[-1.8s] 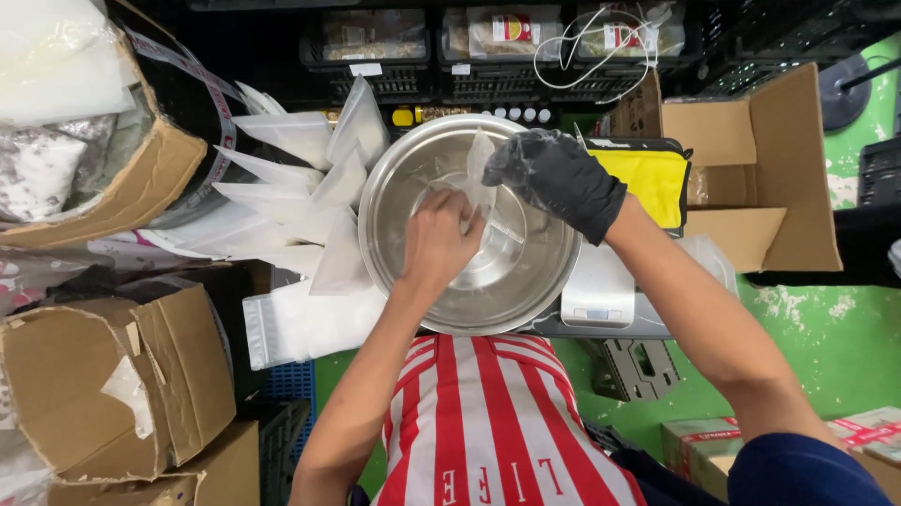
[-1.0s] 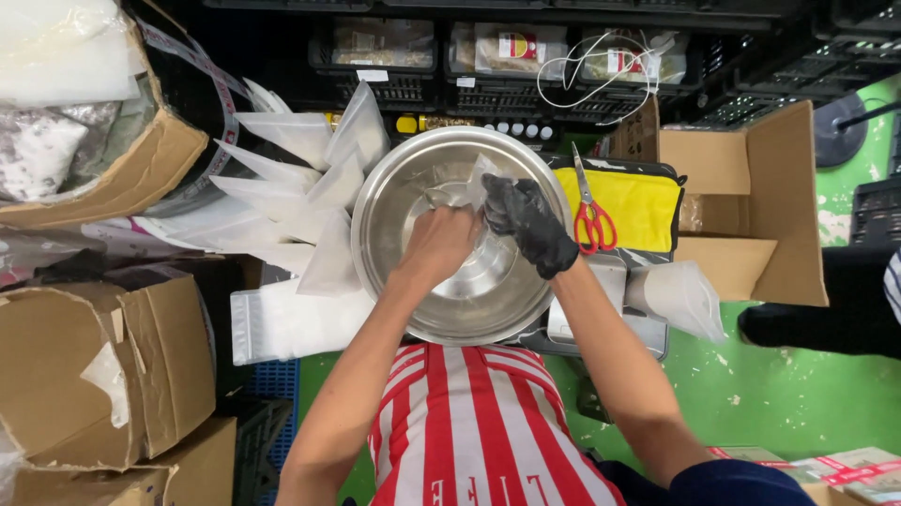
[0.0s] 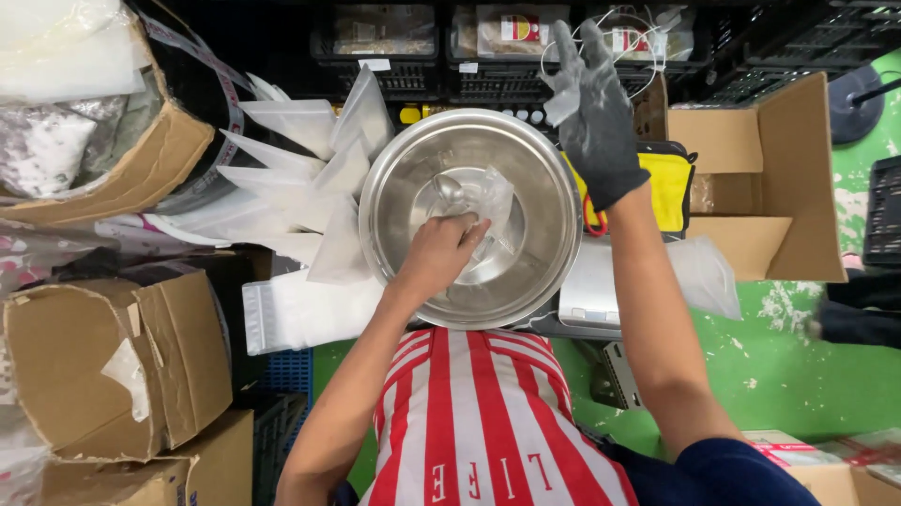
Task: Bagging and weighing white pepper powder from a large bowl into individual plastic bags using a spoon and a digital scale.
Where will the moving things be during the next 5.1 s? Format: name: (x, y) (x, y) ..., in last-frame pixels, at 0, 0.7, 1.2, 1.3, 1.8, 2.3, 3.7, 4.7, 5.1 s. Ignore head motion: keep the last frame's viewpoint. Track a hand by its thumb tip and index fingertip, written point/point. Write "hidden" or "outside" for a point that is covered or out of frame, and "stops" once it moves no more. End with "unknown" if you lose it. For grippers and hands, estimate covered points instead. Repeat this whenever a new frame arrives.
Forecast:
large clear plastic bag of pepper powder: (486, 208) (480, 222) (476, 227) (475, 226) (478, 230) (472, 234) (473, 236) (448, 234) (419, 232)
left hand: (485, 225)/(459, 250) (454, 252)/(465, 231) (454, 244)/(464, 235) (458, 243)/(465, 239) (460, 239)/(459, 244) (444, 230)/(444, 234) (457, 209)/(450, 225) (405, 207)/(398, 223) (387, 207)/(381, 219)
right hand: (610, 68)/(585, 27) (517, 256)/(512, 251) (495, 249)/(477, 246) (490, 253)/(475, 243) (472, 256)/(479, 248) (482, 255)/(492, 250) (502, 234)/(509, 224) (488, 229)/(494, 214) (450, 207)/(452, 203)

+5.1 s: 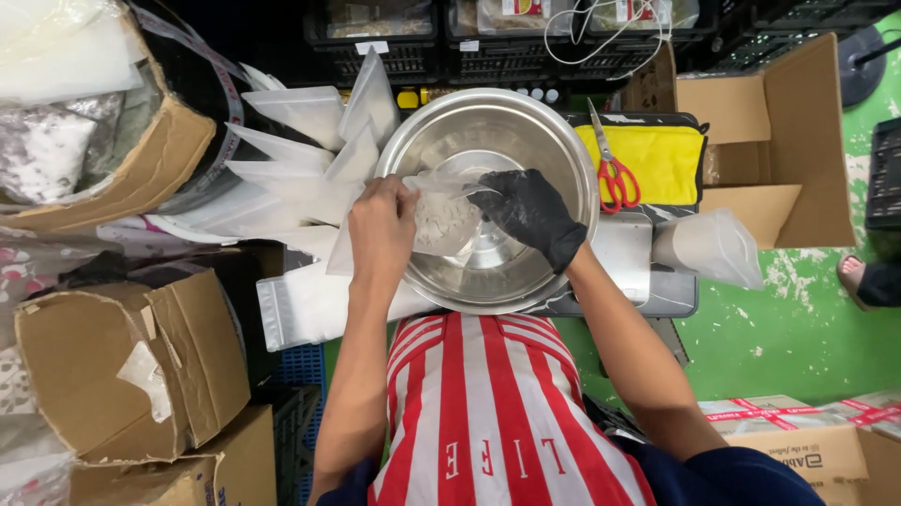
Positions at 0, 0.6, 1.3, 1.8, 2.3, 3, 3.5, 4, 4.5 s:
large clear plastic bag of pepper powder: (442, 218) (446, 219) (451, 228) (462, 224) (464, 211) (518, 203) (582, 199) (586, 182) (575, 193)
metal spoon: hidden hidden (474, 182) (515, 179) (544, 150) (616, 153) (708, 140) (728, 153) (550, 208)
left hand: (410, 193)/(404, 207) (395, 194)/(391, 211) (401, 203)/(398, 221) (408, 200)/(404, 218) (421, 199)/(408, 213) (498, 174)/(493, 207) (594, 169)/(570, 203) (663, 208)/(647, 184) (439, 195)/(439, 196)
right hand: (472, 190)/(474, 186) (492, 212)/(496, 203) (502, 218)/(510, 224) (508, 224)/(512, 223) (532, 176)/(517, 191) (571, 186)/(571, 188) (643, 169)/(640, 186) (623, 193)/(614, 211) (534, 232)/(531, 234)

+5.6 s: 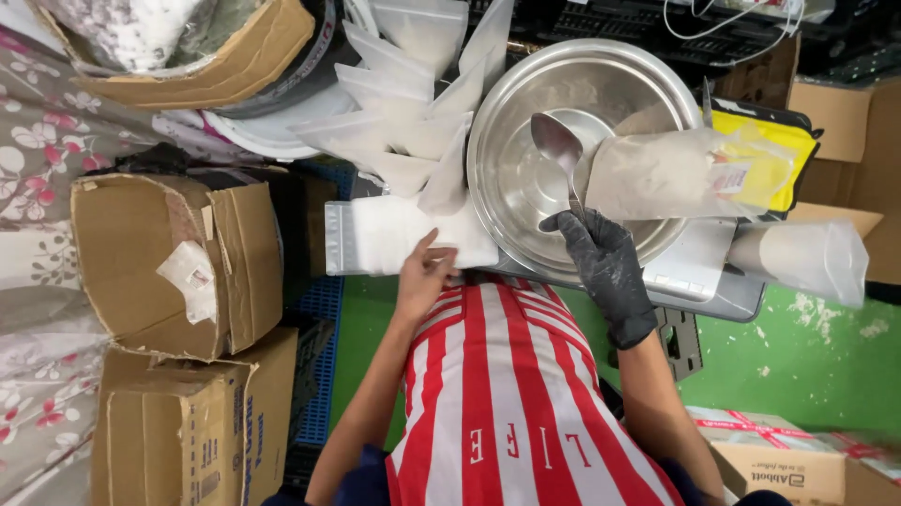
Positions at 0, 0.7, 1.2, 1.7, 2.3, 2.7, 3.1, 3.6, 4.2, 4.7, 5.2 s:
metal spoon: (572, 190) (676, 275) outside outside (819, 187) (780, 297) (773, 247) (765, 195) (869, 233) outside (885, 328)
small translucent pouch of powder: (802, 257) (802, 257) (802, 257) (837, 259) (788, 263) (822, 252) (855, 310) (832, 324) (805, 253) (785, 256) (785, 256)
left hand: (451, 257)/(435, 234) (593, 305)/(584, 306) (840, 339)/(888, 255) (855, 288)/outside (832, 282)/(861, 241) (868, 266)/(892, 228) outside (868, 332)/(890, 319) (798, 275)/(833, 219) (812, 321)/(827, 241) (642, 370)/(619, 354)
right hand: (559, 221)/(548, 221) (680, 335)/(661, 309) outside outside (813, 190)/(817, 188) (759, 303)/(749, 297) (700, 291)/(692, 288) (711, 198)/(723, 188) (867, 231)/(847, 219) outside/(888, 289) outside/(869, 301)

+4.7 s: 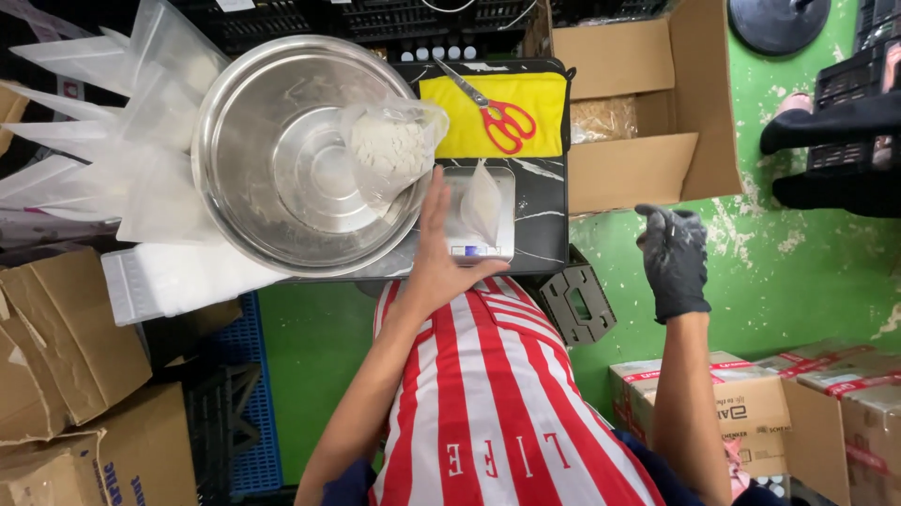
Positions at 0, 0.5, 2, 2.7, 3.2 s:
metal spoon: (662, 219) (659, 246) (413, 163) (387, 154) (405, 155)
small translucent pouch of powder: (481, 202) (481, 202) (249, 211) (290, 163) (255, 153)
left hand: (503, 262)/(447, 183) (394, 349)/(395, 336) (307, 241)/(226, 140) (318, 199)/(272, 119) (298, 185)/(221, 100)
right hand: (657, 217)/(639, 208) (663, 222)/(644, 223) (429, 132)/(416, 158) (402, 133)/(379, 137) (438, 139)/(416, 148)

